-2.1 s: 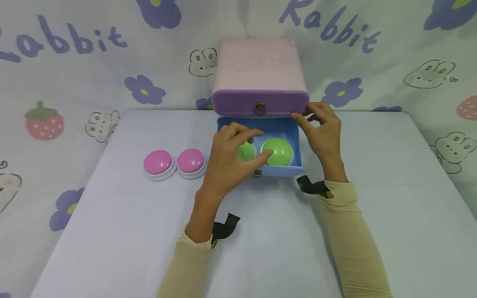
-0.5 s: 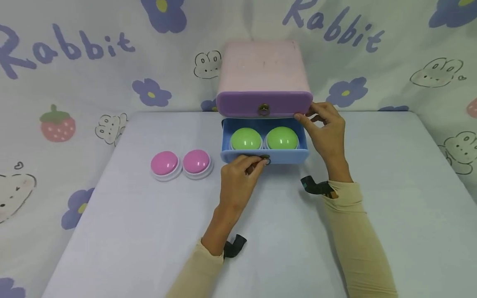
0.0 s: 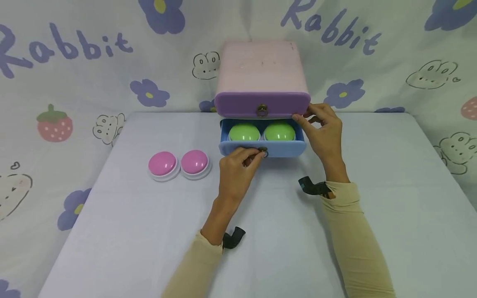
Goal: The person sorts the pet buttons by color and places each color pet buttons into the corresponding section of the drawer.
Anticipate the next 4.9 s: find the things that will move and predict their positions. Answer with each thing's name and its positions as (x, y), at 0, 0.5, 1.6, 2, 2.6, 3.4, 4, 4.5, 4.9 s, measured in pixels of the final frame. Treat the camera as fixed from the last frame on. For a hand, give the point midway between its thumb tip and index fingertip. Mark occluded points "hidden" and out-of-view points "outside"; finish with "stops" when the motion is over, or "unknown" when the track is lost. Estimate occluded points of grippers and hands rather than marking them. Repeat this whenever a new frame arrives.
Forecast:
blue drawer: (262, 141) (262, 136) (260, 127) stops
purple drawer: hidden hidden (262, 142) (262, 142) (262, 142) (260, 143) (261, 148) (261, 154) (261, 158)
left hand: (255, 155) (253, 146) (253, 132) (250, 137) (251, 147) (251, 148) (250, 157) (249, 167) (248, 177)

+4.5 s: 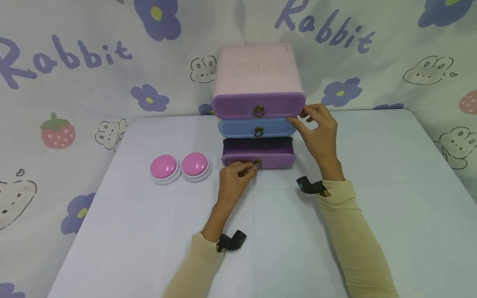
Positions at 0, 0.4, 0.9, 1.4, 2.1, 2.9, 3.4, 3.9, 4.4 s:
purple drawer: (259, 154) (259, 159) (258, 162) (257, 168) stops
pink pet button: (165, 169) (165, 169) (165, 169) (165, 169) (165, 169) (161, 168) (174, 164) (222, 161) (242, 166)
left hand: (247, 168) (247, 178) (246, 186) (246, 198) (195, 186) (151, 170) (164, 166) (213, 162) (227, 158)

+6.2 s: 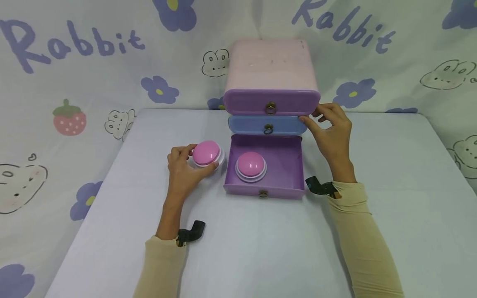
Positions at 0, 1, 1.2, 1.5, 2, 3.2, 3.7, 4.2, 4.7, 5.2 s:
purple drawer: (265, 166) (265, 166) (265, 166) (265, 166) (265, 166) (267, 165) (266, 162) (266, 160) (267, 159) (268, 155)
pink pet button: (251, 166) (251, 166) (251, 166) (251, 166) (251, 166) (251, 162) (251, 158) (251, 154) (252, 153) (253, 146)
pink pet button: (208, 155) (263, 158) (271, 158) (283, 159) (282, 177) (282, 173) (282, 168) (282, 163) (281, 162) (282, 153)
left hand: (198, 156) (254, 159) (263, 160) (275, 160) (269, 171) (255, 193) (255, 187) (255, 183) (256, 180) (257, 171)

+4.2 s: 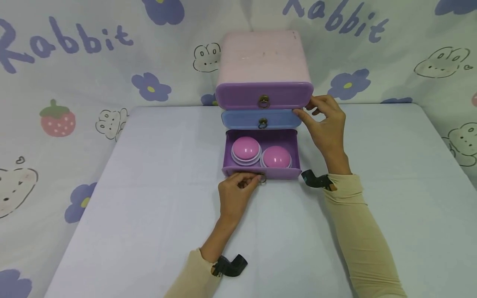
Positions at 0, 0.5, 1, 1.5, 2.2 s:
purple drawer: (262, 156) (262, 154) (263, 150) (263, 148) (263, 143)
pink pet button: (246, 150) (246, 148) (247, 142) (247, 139) (248, 134)
pink pet button: (277, 158) (276, 157) (277, 148) (277, 143) (276, 135)
left hand: (250, 179) (251, 176) (252, 167) (252, 160) (252, 151)

